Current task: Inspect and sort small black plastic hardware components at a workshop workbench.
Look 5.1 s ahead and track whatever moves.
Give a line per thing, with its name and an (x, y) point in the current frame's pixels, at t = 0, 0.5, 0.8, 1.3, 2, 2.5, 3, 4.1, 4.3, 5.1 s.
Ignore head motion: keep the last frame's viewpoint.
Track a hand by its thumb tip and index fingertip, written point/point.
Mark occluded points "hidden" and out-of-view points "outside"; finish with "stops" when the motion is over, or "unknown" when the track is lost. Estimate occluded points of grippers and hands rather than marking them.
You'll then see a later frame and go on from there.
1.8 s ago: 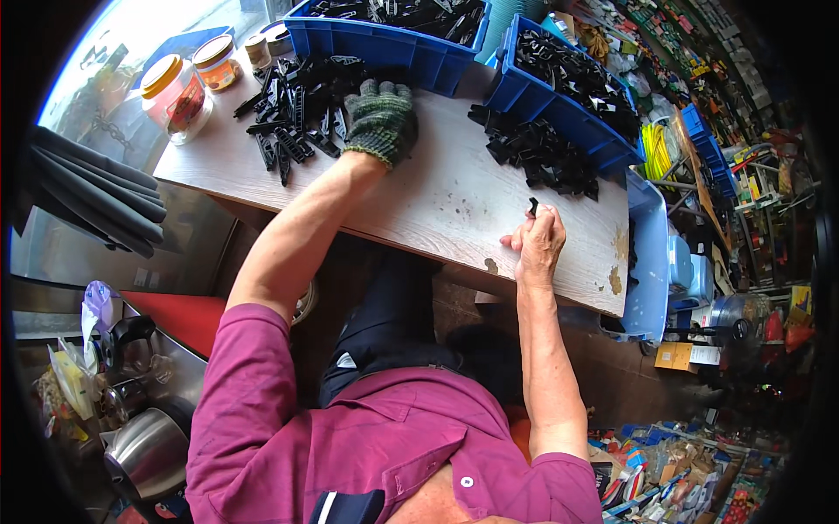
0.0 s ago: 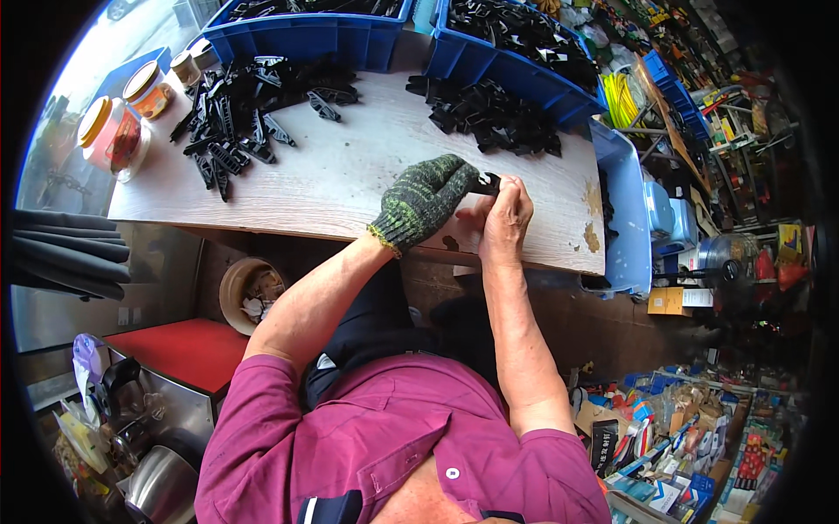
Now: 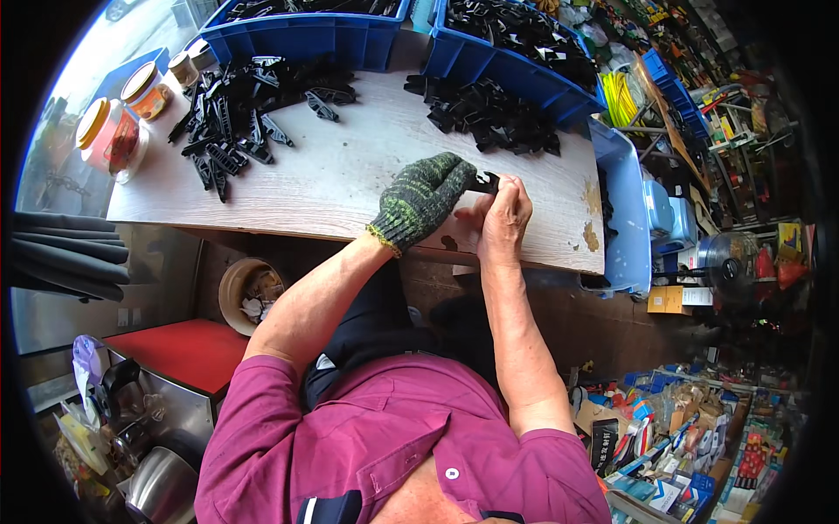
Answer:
long black plastic clip: (480, 185) (522, 177) (544, 173) hidden hidden hidden hidden hidden hidden hidden
left hand: (461, 174)/(463, 176) (478, 200)/(483, 170) (470, 172)/(466, 153) (450, 127)/(452, 113) (453, 130)/(453, 123) (473, 149)/(482, 129) (434, 111)/(437, 96) (468, 160)/(472, 149) (461, 148)/(466, 149) (349, 131)/(363, 108)
right hand: (504, 176)/(488, 185) (507, 179)/(500, 197) (565, 171)/(552, 188) (553, 168)/(544, 175) (494, 155)/(494, 165) (483, 145)/(477, 152) (491, 156)/(489, 162) (481, 159)/(472, 169) (474, 158)/(468, 163) (488, 161)/(477, 183)

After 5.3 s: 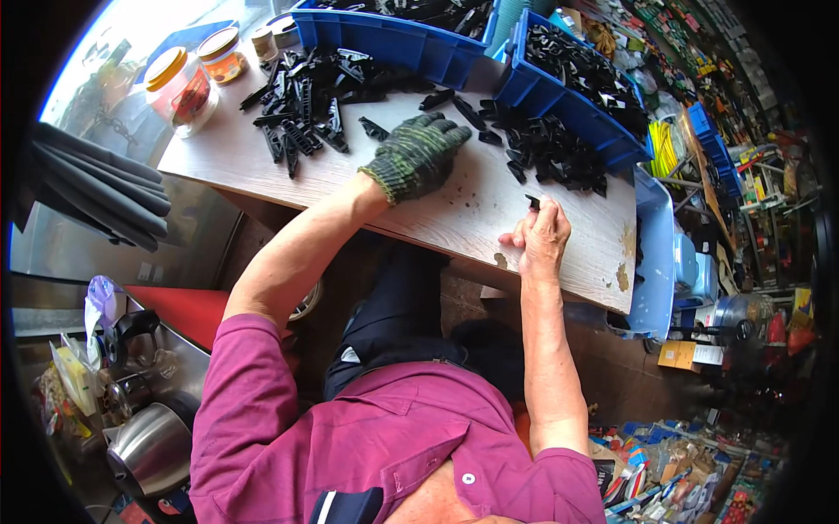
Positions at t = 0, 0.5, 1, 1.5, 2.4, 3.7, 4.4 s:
long black plastic clip: hidden (481, 159) (526, 209) (530, 211) (537, 215) hidden hidden
small black plastic cap: (516, 172) (516, 172) (516, 172) (516, 172) (516, 172) (533, 194) (538, 207)
left hand: (450, 156)/(468, 135) (470, 164)/(474, 147) (514, 213)/(523, 195) (528, 210)/(531, 195) (521, 220)/(531, 204) (529, 201)/(539, 179) (468, 121)/(465, 115)
right hand: (547, 195)/(535, 215) (553, 196)/(538, 219) (553, 203)/(534, 214) (551, 208)/(544, 228) (550, 213)/(540, 215) (538, 197)/(530, 204) (552, 199)/(538, 216)

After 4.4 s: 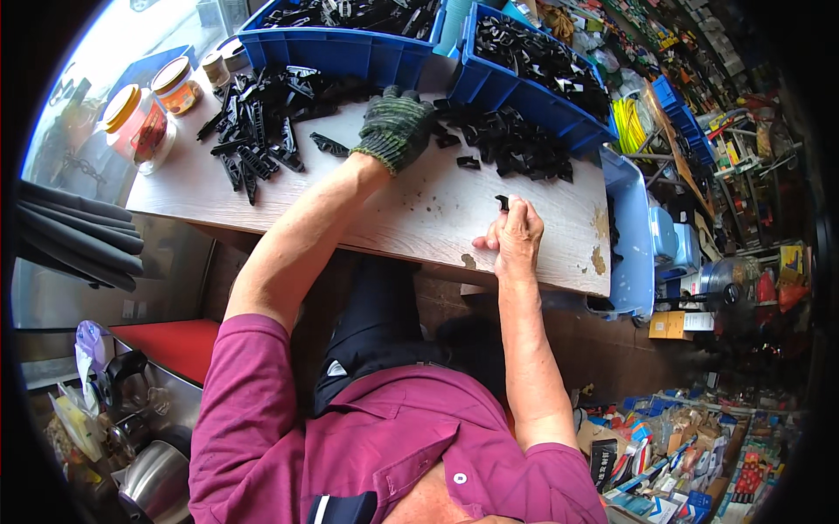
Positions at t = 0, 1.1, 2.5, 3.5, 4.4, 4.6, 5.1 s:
long black plastic clip: (385, 107) (385, 107) (385, 107) (385, 107) (502, 222) (503, 216) hidden
small black plastic cap: (468, 162) (468, 162) hidden (507, 211) (515, 213) (512, 212) hidden
left hand: (423, 123)/(420, 117) (489, 210)/(489, 202) (497, 176)/(491, 181) (494, 219)/(496, 199) (483, 216)/(486, 207) (484, 213)/(487, 203) (510, 219)/(513, 205)
right hand: (514, 193)/(503, 211) (528, 202)/(508, 207) (559, 195)/(550, 193) (518, 204)/(505, 219) (529, 208)/(511, 222) (527, 207)/(512, 221) (530, 215)/(522, 230)

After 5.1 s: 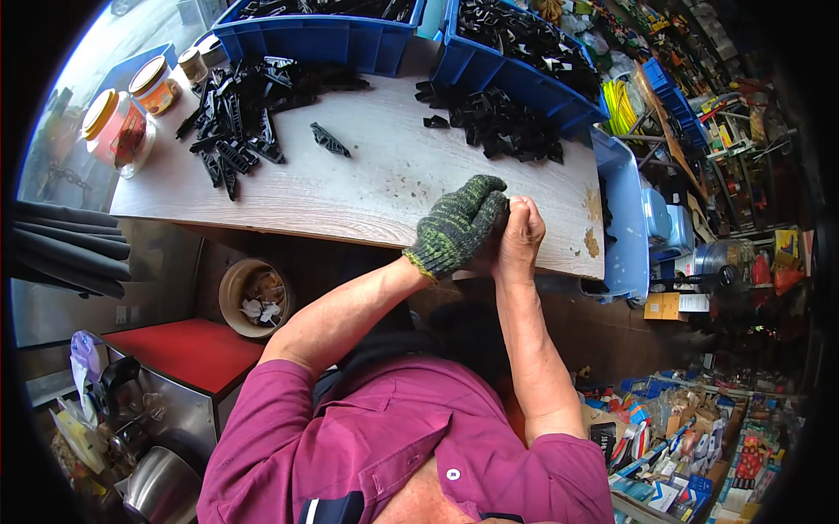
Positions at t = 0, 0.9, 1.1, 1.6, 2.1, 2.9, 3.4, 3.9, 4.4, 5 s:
long black plastic clip: (330, 140) (330, 140) (330, 140) (330, 140) (387, 162) (478, 203) (493, 203) (491, 200) hidden hidden
small black plastic cap: (437, 122) hidden hidden (474, 192) (483, 191) (499, 191) (502, 199) (501, 194) hidden hidden
left hand: (496, 201)/(499, 187) (475, 163)/(472, 146) (475, 170)/(467, 134) (445, 178)/(435, 146) (391, 171)/(397, 147) (467, 208)/(468, 191) (481, 196)/(482, 180) (473, 194)/(475, 180) (498, 208)/(495, 178) (499, 217)/(496, 192)
right hand: (516, 196)/(509, 212) (503, 178)/(502, 174) (480, 180)/(480, 177) (484, 179)/(477, 194) (497, 177)/(488, 192) (516, 182)/(502, 198) (514, 184)/(506, 208) (515, 186)/(501, 197) (519, 188)/(512, 207) (538, 154)/(539, 160)

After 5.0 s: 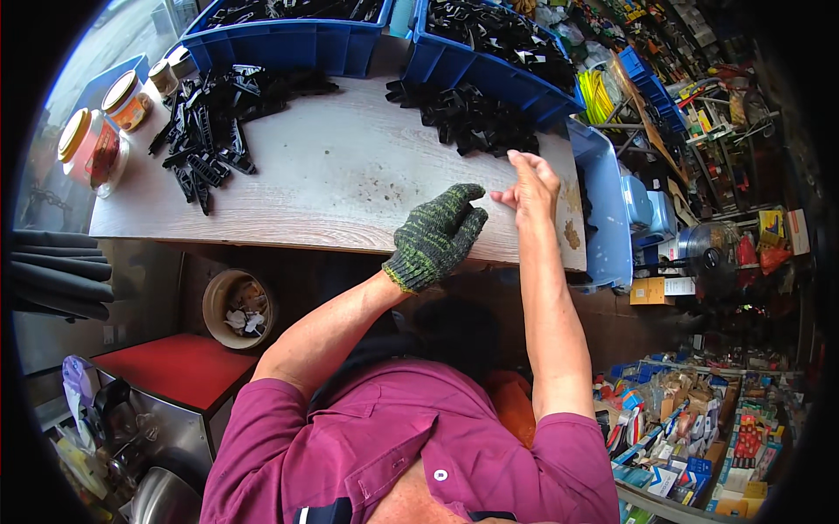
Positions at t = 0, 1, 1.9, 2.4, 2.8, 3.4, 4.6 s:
long black plastic clip: hidden hidden hidden (361, 158) (441, 191) hidden hidden
left hand: (480, 216)/(477, 191) (467, 174)/(467, 156) (294, 175)/(283, 141) (352, 162)/(347, 144) (426, 196)/(426, 179) (470, 191)/(460, 168) (373, 152)/(386, 136)
right hand: (519, 151)/(521, 156) (481, 170)/(478, 175) (476, 168)/(470, 192) (483, 171)/(471, 194) (495, 174)/(475, 197) (490, 186)/(479, 198) (516, 151)/(518, 161)

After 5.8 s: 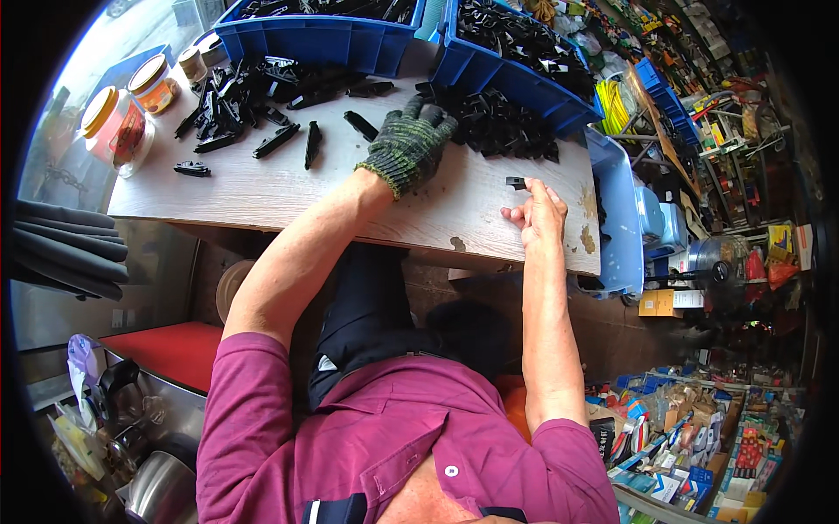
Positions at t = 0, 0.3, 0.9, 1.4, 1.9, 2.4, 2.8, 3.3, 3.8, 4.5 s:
small black plastic cap: (515, 182) (517, 183) (491, 184) (499, 189) (510, 194) hidden hidden hidden hidden hidden
long black plastic clip: (353, 113) (353, 113) (353, 113) (446, 156) (502, 202) (547, 196) (576, 193) hidden hidden hidden
long black plastic clip: (361, 126) (361, 126) (361, 126) (361, 126) (361, 126) (361, 126) (391, 139) (422, 154) (484, 180) hidden
left hand: (433, 143)/(448, 120) (445, 159)/(449, 138) (489, 176)/(486, 178) (429, 156)/(428, 143) (485, 206)/(488, 194) (513, 203)/(507, 182) (351, 119)/(358, 111) (394, 129)/(401, 117) (469, 188)/(471, 165) (471, 168)/(467, 150)
right hand: (528, 178)/(530, 185) (529, 179)/(530, 188) (500, 182)/(493, 182) (514, 179)/(509, 200) (527, 185)/(513, 206) (528, 190)/(518, 207) (593, 190)/(580, 204) (547, 162)/(549, 169) (514, 142)/(518, 148) (514, 174)/(511, 178)

